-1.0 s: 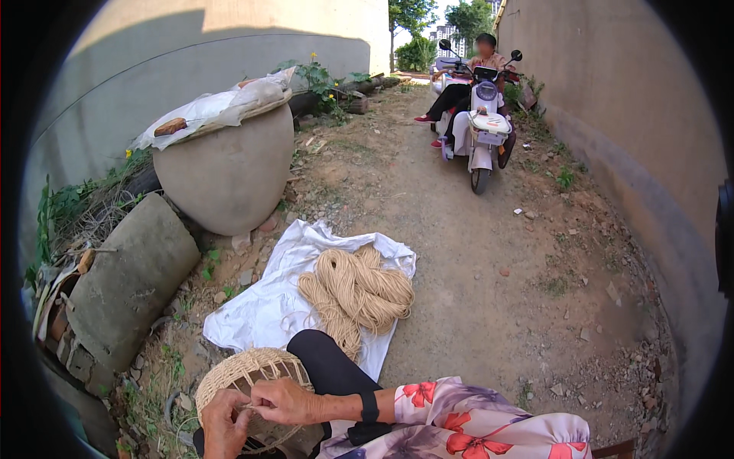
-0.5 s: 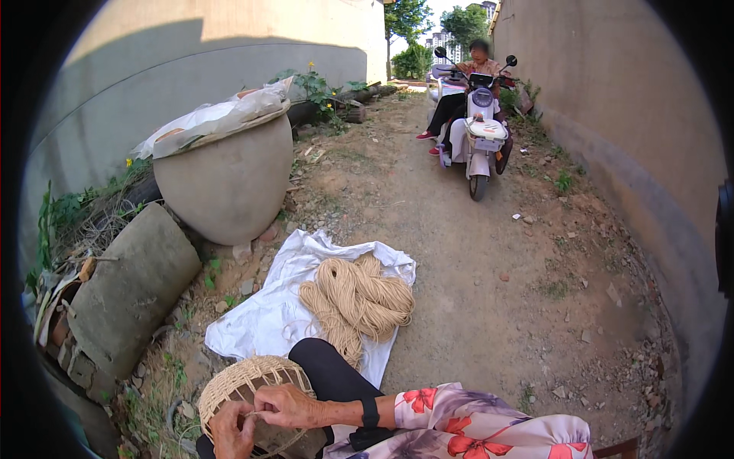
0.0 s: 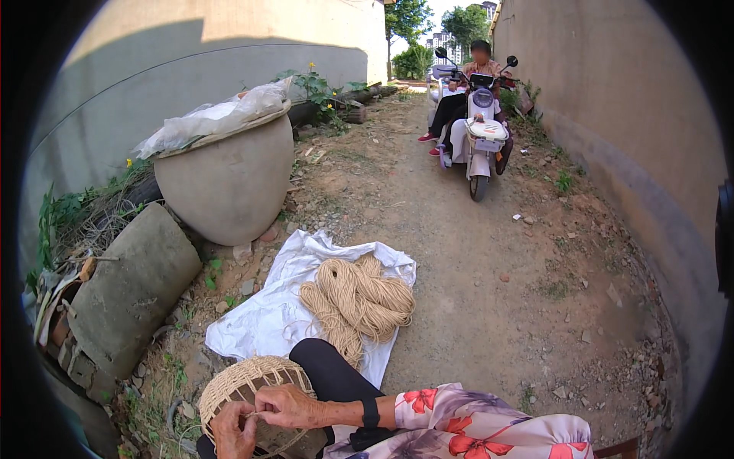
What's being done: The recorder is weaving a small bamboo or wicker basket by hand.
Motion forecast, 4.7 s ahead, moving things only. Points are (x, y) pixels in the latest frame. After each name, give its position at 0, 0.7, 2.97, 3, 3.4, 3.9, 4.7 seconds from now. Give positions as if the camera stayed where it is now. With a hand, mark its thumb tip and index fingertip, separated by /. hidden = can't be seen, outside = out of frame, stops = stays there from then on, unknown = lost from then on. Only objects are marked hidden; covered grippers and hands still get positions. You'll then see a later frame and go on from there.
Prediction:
right hand: (264, 415)/(266, 409) (265, 416)/(265, 409) (300, 373)/(307, 371) stops

